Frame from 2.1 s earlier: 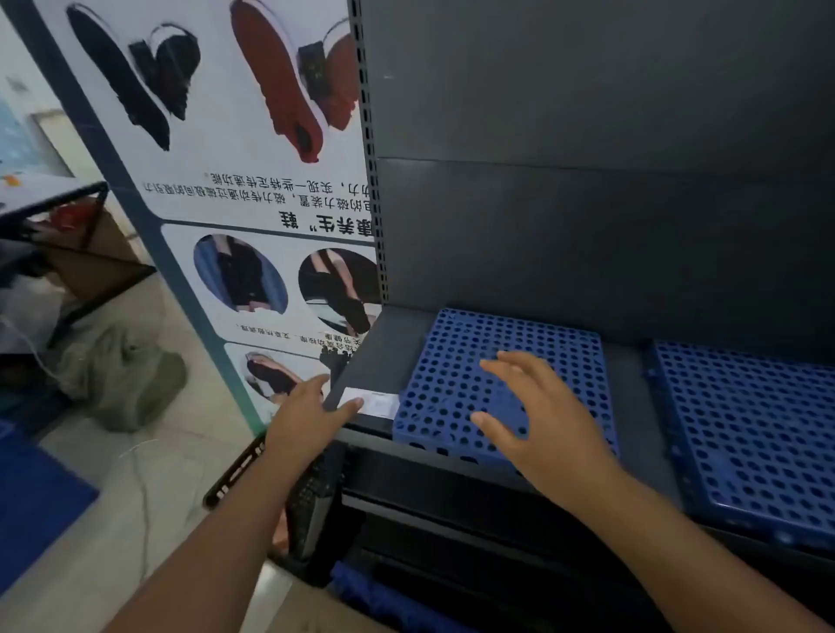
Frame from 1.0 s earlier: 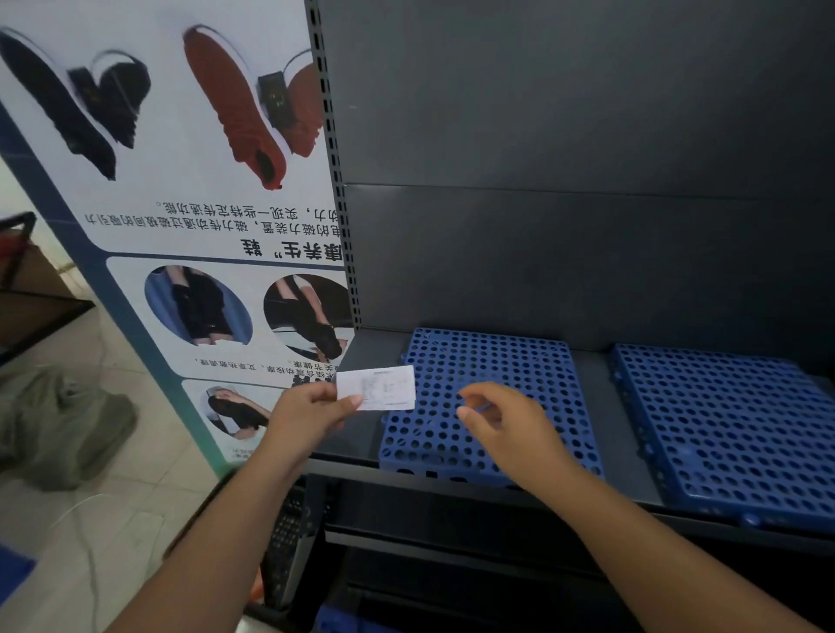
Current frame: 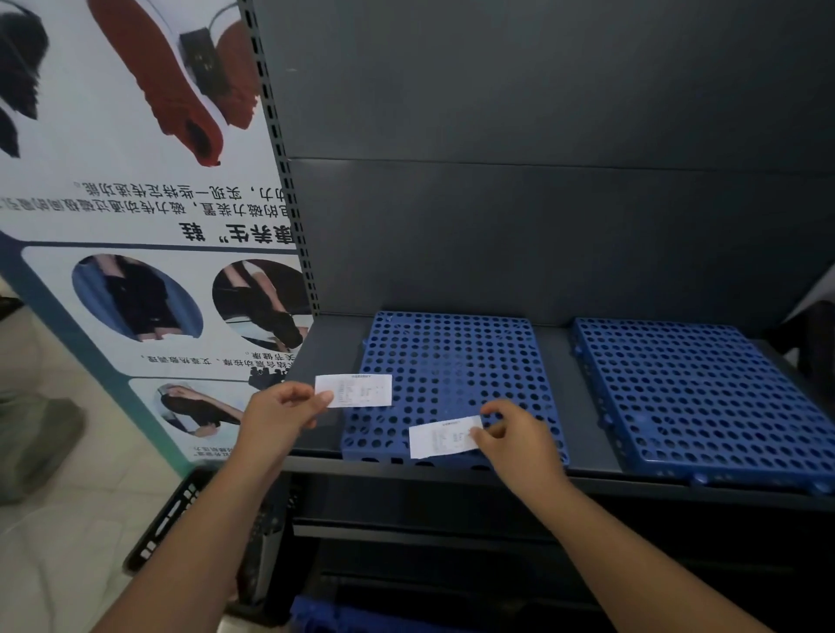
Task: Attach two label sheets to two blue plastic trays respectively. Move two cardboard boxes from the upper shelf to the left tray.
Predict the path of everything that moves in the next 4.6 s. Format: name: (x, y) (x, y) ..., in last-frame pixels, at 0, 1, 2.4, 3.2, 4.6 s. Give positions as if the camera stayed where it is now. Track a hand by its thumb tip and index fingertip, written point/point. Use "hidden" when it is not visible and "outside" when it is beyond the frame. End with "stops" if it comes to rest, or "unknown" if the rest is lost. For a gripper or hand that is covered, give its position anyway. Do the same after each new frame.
white label sheet: (354, 390) (516, 389) (757, 453) stops
left hand: (329, 393)/(321, 401) (490, 389)/(480, 398) (653, 492)/(649, 503) outside/(833, 381) unknown
right hand: (474, 423)/(479, 409) (555, 393)/(554, 404) (801, 452)/(806, 456) outside unknown

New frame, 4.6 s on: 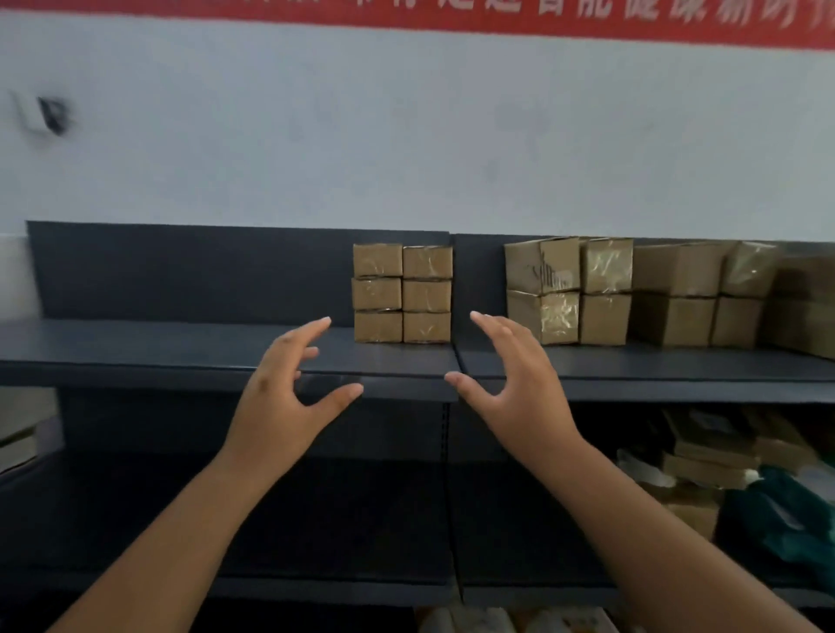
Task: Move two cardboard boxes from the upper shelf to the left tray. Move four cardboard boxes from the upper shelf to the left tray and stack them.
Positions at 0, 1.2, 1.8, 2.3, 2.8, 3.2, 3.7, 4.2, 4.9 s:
flat cardboard box with label: (378, 260) (375, 255) (338, 257) outside hidden hidden hidden hidden hidden
flat cardboard box with label: (428, 262) (423, 256) (403, 255) (37, 428) hidden hidden hidden hidden hidden
left hand: (356, 390)/(329, 321) (379, 271)/(364, 240) (340, 303)/(312, 253) outside unknown
right hand: (451, 373)/(474, 312) (430, 266)/(437, 244) (406, 291)/(420, 250) (84, 498)/(98, 421) unknown

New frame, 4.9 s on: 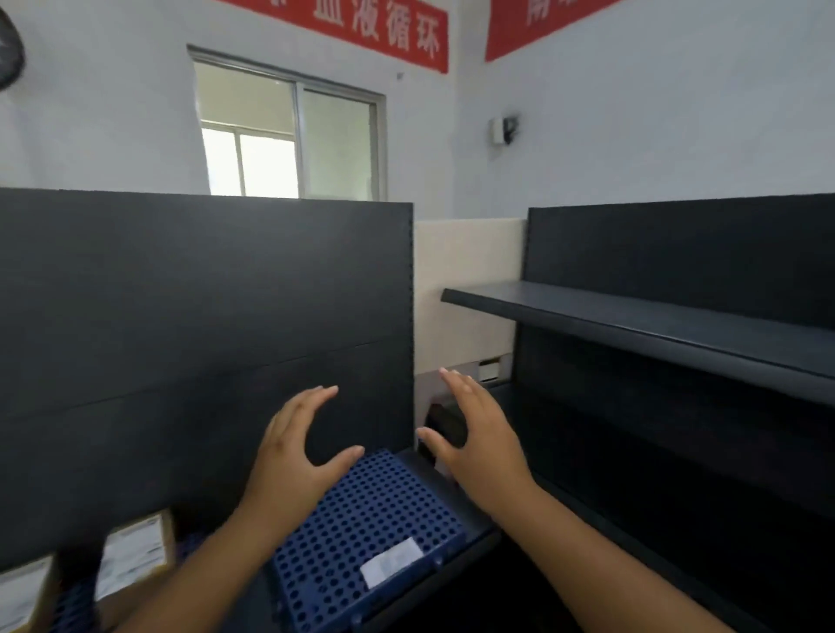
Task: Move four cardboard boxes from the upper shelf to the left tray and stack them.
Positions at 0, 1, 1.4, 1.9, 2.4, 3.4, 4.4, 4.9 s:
flat cardboard box with label: outside outside outside outside (786, 211) outside outside outside
flat cardboard box with label: outside outside outside outside outside (205, 477) outside outside
left hand: (359, 449)/(338, 388) outside outside outside (769, 267)/(755, 206) outside outside outside
right hand: (419, 431)/(441, 367) outside outside outside outside (224, 537)/(232, 478) outside (173, 624)/(194, 559)

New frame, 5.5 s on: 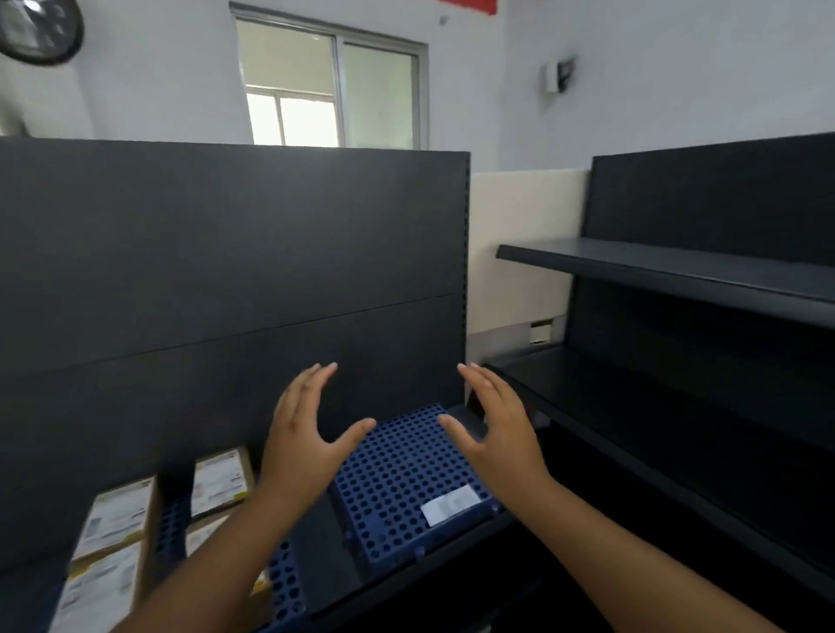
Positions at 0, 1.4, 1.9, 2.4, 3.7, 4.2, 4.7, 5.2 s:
flat cardboard box with label: (99, 594) (99, 594) (99, 594) (99, 594) (99, 594) (99, 594) (99, 594) (92, 629)
flat cardboard box with label: hidden outside outside (624, 202) (81, 501) (82, 502) (70, 527) (70, 527)
flat cardboard box with label: hidden outside outside (752, 186) (195, 466) (195, 465) (180, 487) (180, 487)
left hand: (368, 418)/(333, 360) outside outside (624, 257)/(609, 198) (107, 543)/(89, 501) (111, 550)/(81, 499) (83, 611)/(38, 565) outside/(86, 629)
right hand: (439, 414)/(457, 363) outside outside (728, 241)/(752, 181) (219, 497)/(217, 462) (224, 498)/(225, 452) (211, 555)/(224, 493) (236, 627)/(235, 559)

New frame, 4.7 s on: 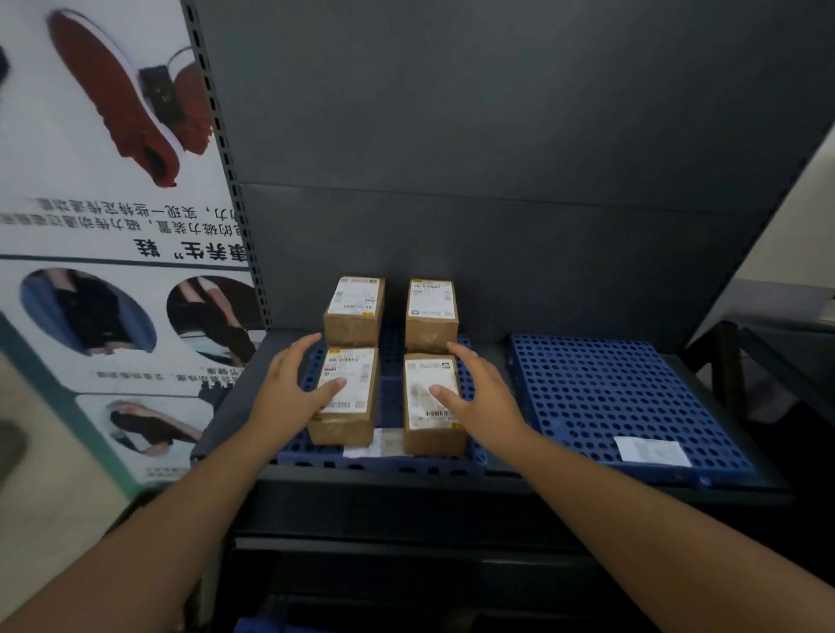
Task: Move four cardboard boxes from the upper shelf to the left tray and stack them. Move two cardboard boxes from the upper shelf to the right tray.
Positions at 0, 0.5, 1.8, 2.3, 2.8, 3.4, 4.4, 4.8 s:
flat cardboard box with label: (344, 394) (344, 392) (338, 266) (351, 278) (349, 278) (367, 279) stops
flat cardboard box with label: (432, 402) (433, 400) (448, 271) (441, 282) (440, 285) (425, 285) stops
flat cardboard box with label: (355, 311) (355, 311) (355, 311) (355, 311) (348, 319) (364, 323) (371, 331) (371, 331)
flat cardboard box with label: (432, 315) (432, 315) (432, 315) (432, 315) (426, 325) stops
left hand: (342, 378)/(320, 333) (353, 441)/(340, 391) (349, 307)/(330, 260) (359, 306)/(338, 257) (356, 329)/(310, 274) (372, 333)/(338, 278) (741, 449)/(696, 329) unknown
right hand: (432, 384)/(448, 340) (433, 446)/(441, 395) (450, 308)/(464, 266) (442, 309)/(454, 273) (428, 342)/(463, 291) (423, 344)/(454, 297) outside unknown

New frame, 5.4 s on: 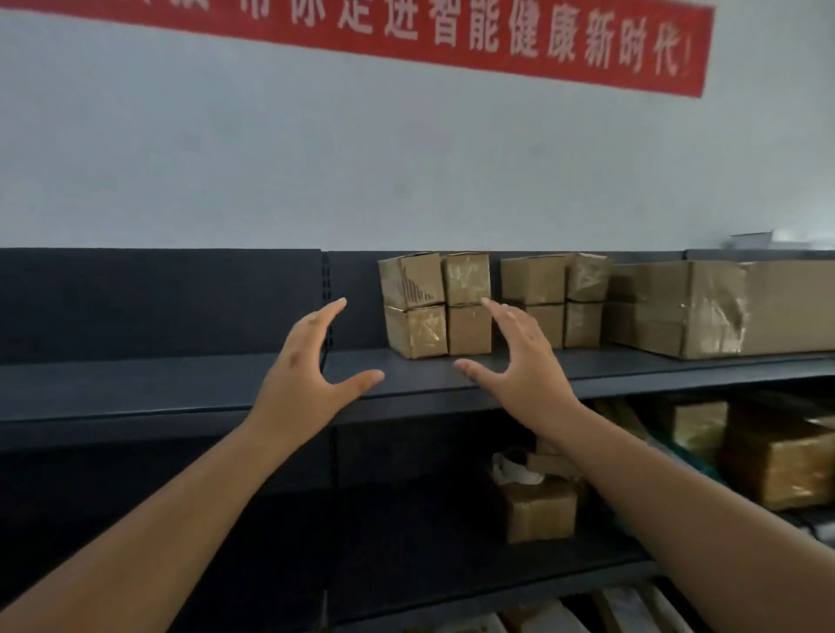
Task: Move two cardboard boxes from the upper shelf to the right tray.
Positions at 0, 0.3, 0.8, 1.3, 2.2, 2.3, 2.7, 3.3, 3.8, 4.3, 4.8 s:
tall cardboard box with black print: (412, 281) (412, 281) (419, 281) (415, 263) outside outside hidden hidden hidden hidden hidden
tall taped cardboard box: (467, 278) (467, 278) (467, 279) (460, 263) outside outside outside outside outside outside outside
left hand: (379, 373)/(341, 296) (405, 321)/(367, 263) (426, 282)/(381, 242) (418, 268)/(398, 233) outside outside unknown
right hand: (458, 359)/(487, 296) (475, 315)/(504, 259) (465, 275)/(482, 235) (458, 262)/(464, 236) outside/(6, 251) outside outside outside outside outside outside

